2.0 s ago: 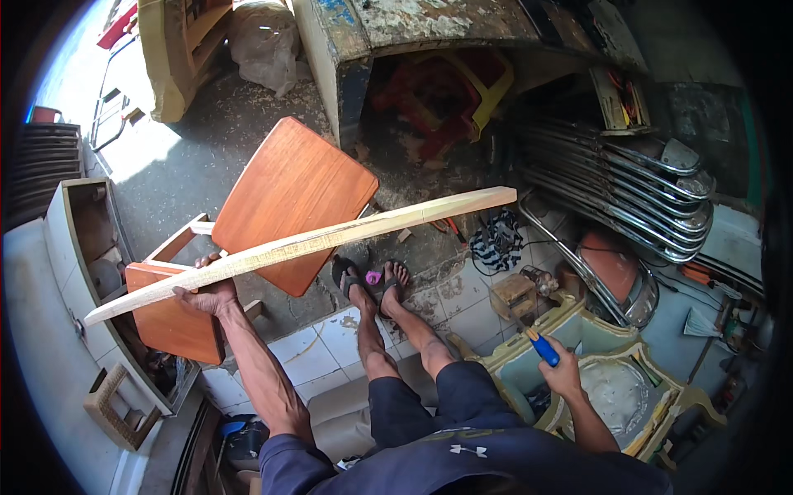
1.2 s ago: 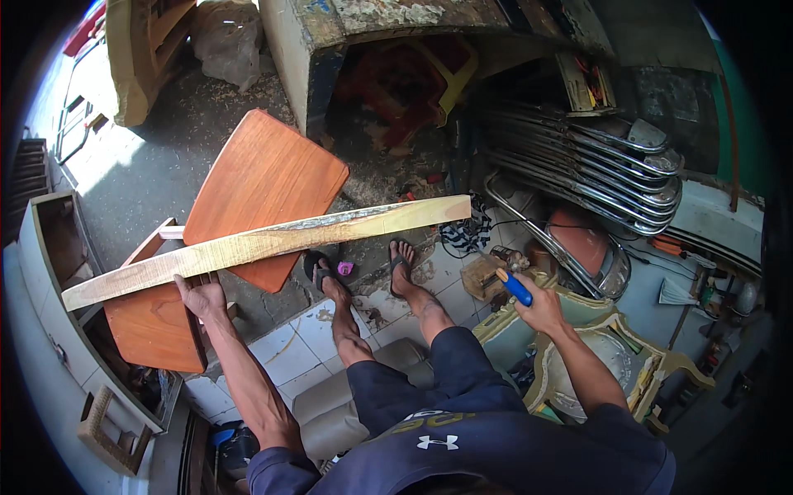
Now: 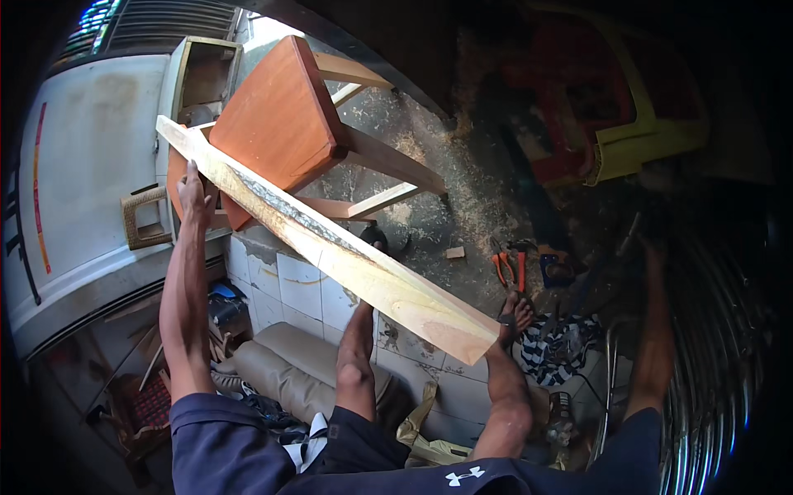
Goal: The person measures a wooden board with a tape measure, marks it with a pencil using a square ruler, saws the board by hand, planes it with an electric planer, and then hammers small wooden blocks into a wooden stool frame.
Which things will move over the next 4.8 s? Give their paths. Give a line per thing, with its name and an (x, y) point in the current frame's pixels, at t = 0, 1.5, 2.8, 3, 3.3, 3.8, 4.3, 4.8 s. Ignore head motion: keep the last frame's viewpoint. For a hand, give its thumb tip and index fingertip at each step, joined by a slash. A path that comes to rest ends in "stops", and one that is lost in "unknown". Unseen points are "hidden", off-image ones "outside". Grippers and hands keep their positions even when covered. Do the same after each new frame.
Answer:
long pale wooden board: (304, 233) (318, 194) (320, 195) (327, 208) (330, 209) (327, 207) stops
teal electric planer: hidden (342, 271) (329, 262) (474, 346) (437, 325) (395, 305) (329, 261) (481, 353)
left hand: (200, 164)/(201, 176) (234, 149)/(208, 163) stops
right hand: (641, 240)/(650, 232) (363, 335)/(388, 305) (349, 316)/(374, 297) (501, 427)/(523, 412) (461, 406)/(483, 388) (417, 379)/(445, 359) (341, 319)/(372, 299) (496, 431)/(519, 411)

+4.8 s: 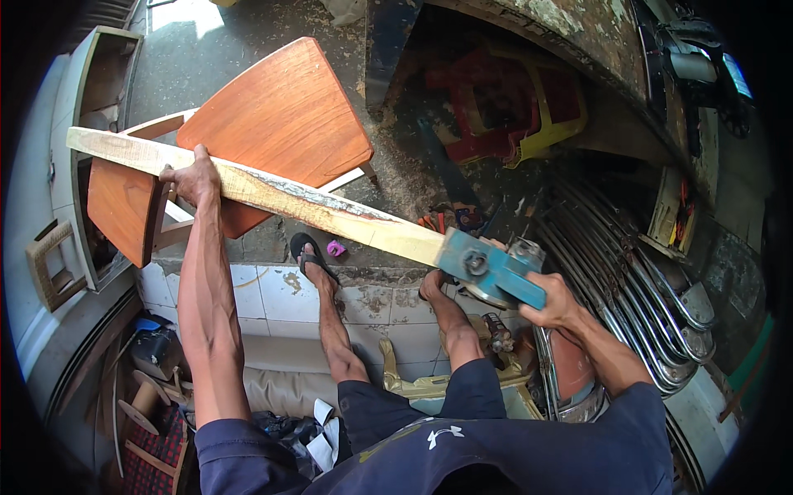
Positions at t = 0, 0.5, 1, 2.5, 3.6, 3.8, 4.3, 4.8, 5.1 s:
long pale wooden board: (275, 196) (274, 193) (281, 196) (276, 194) (280, 202) (279, 204) (251, 205) (168, 213) (174, 250)
teal electric planer: (492, 270) (376, 228) (514, 276) (395, 236) (491, 264) (537, 282) (552, 316) (518, 379) (369, 347)
left hand: (203, 148)/(164, 171) (201, 147)/(164, 171) (199, 147)/(162, 173) (198, 147)/(160, 172) (197, 149)/(160, 174) (193, 144)/(155, 165) (172, 203)/(178, 172) (122, 290)/(108, 266) (144, 337)/(128, 317)
right hand: (520, 306)/(524, 293) (403, 264)/(415, 246) (540, 307)/(544, 296) (422, 275)/(434, 258) (521, 300)/(526, 288) (562, 317)/(564, 305) (571, 352)/(566, 338) (527, 422)/(529, 404) (391, 404)/(407, 372)

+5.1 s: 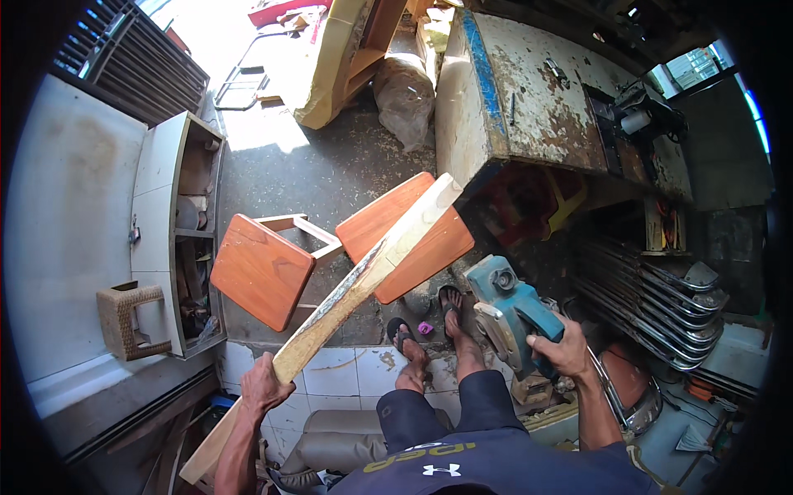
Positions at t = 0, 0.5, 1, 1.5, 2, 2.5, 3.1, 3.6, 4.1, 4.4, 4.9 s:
long pale wooden board: (332, 312) (391, 294) (427, 332) (428, 292) (435, 307) (436, 314) (428, 291) (430, 303) (433, 317) (430, 306) (442, 342)
teal electric planer: (514, 316) (414, 224) (406, 236) (379, 158) (393, 208) (398, 215) (377, 145) (392, 195) (403, 220) (390, 205) (408, 250)
left hand: (291, 381)/(274, 365) (411, 335)/(383, 333) (454, 358)/(428, 362) (461, 349)/(438, 356) stops
right hand: (531, 337)/(531, 326) (421, 223)/(425, 232) (405, 237)/(412, 240) (373, 142)/(382, 154) (392, 200)/(397, 208) (403, 211)/(409, 220) (374, 129)/(377, 140) (396, 188)/(398, 195) (409, 220)/(413, 225) (396, 196)/(400, 205) (411, 260)/(417, 259)

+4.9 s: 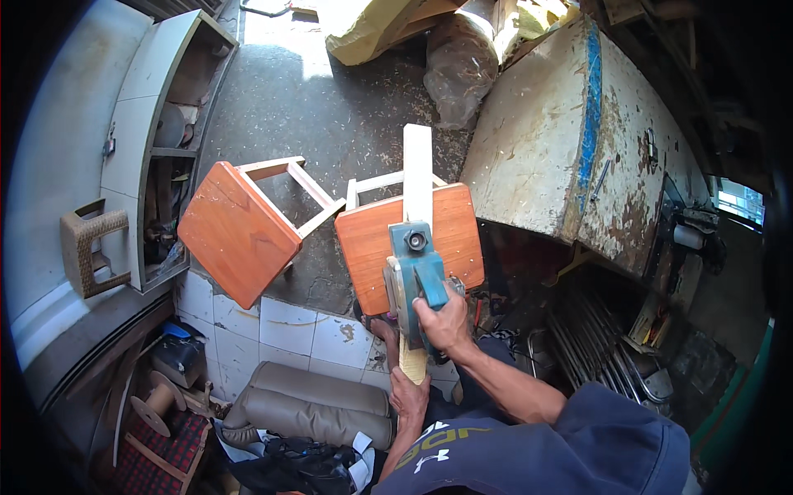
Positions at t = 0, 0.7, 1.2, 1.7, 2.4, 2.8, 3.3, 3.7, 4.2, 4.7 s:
long pale wooden board: (413, 359) (415, 348) (417, 305) (415, 330) (416, 329) (413, 311) (413, 308) (408, 355) (414, 304) (414, 307)
teal electric planer: (416, 282) (422, 265) (417, 150) (415, 242) (412, 238) (416, 204) (421, 156) (412, 273) (417, 160) (423, 173)
right hand: (416, 298)/(422, 293) (422, 273)/(425, 274) (414, 131)/(416, 153) (421, 236)/(424, 240) (415, 233)/(416, 241) (422, 191)/(421, 207) (422, 132)/(422, 151) (410, 277)/(416, 271) (423, 139)/(423, 156) (430, 152)/(428, 168)

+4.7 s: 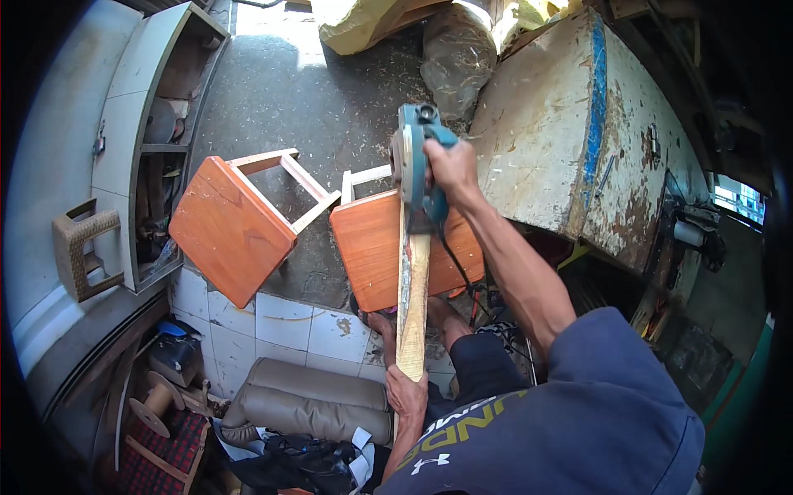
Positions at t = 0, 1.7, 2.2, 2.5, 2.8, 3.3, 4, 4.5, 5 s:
long pale wooden board: (413, 303) (420, 301) (415, 308) (413, 304) (408, 348) (407, 313) (360, 297) (277, 292) (318, 305)
teal electric planer: (421, 167) (426, 127) (413, 190) (417, 179) (412, 256) (412, 216) (470, 106) (552, 372) (537, 413)
left hand: (425, 373)/(399, 372) (427, 371)/(402, 370) (427, 374)/(400, 372) (424, 374)/(399, 374) (422, 380)/(397, 379) (420, 374)/(393, 373) (368, 387)/(342, 380) (223, 380)/(205, 359) (243, 314)/(248, 297)
right hand: (429, 145)/(426, 162) (425, 96)/(427, 112) (418, 170)/(417, 183) (419, 161)/(420, 180) (415, 259)/(419, 257) (413, 210)/(415, 217) (488, 93)/(484, 102) (564, 406)/(564, 388) (542, 442)/(543, 432)

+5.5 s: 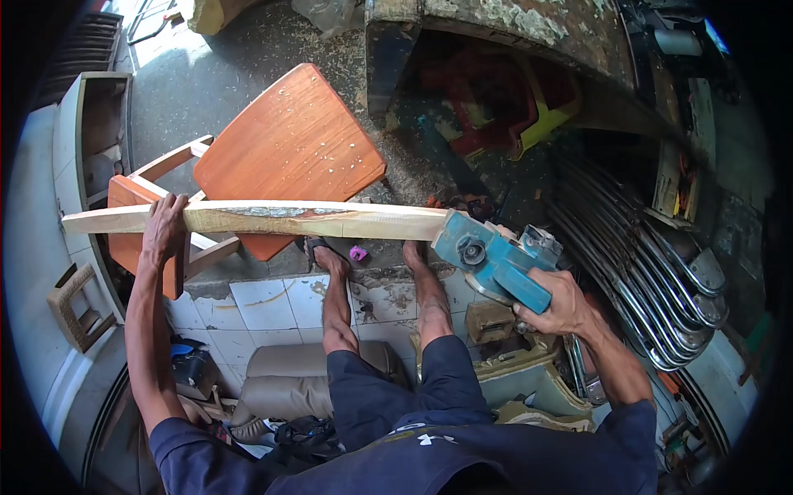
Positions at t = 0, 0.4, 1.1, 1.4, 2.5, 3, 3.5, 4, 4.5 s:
long pale wooden board: (273, 218) (269, 224) (250, 220) (258, 223) (257, 224) (263, 232) (255, 224) (266, 228) (260, 225)
teal electric planer: (496, 260) (478, 244) (326, 226) (430, 235) (361, 234) (465, 246) (334, 232) (469, 251) (404, 245)
right hand: (519, 307)/(532, 293) (512, 279)/(522, 267) (359, 265)/(367, 242) (472, 269)/(479, 254) (384, 278)/(398, 259) (505, 283)/(513, 270) (339, 278)/(355, 256) (503, 287)/(510, 274) (435, 284)/(443, 266)

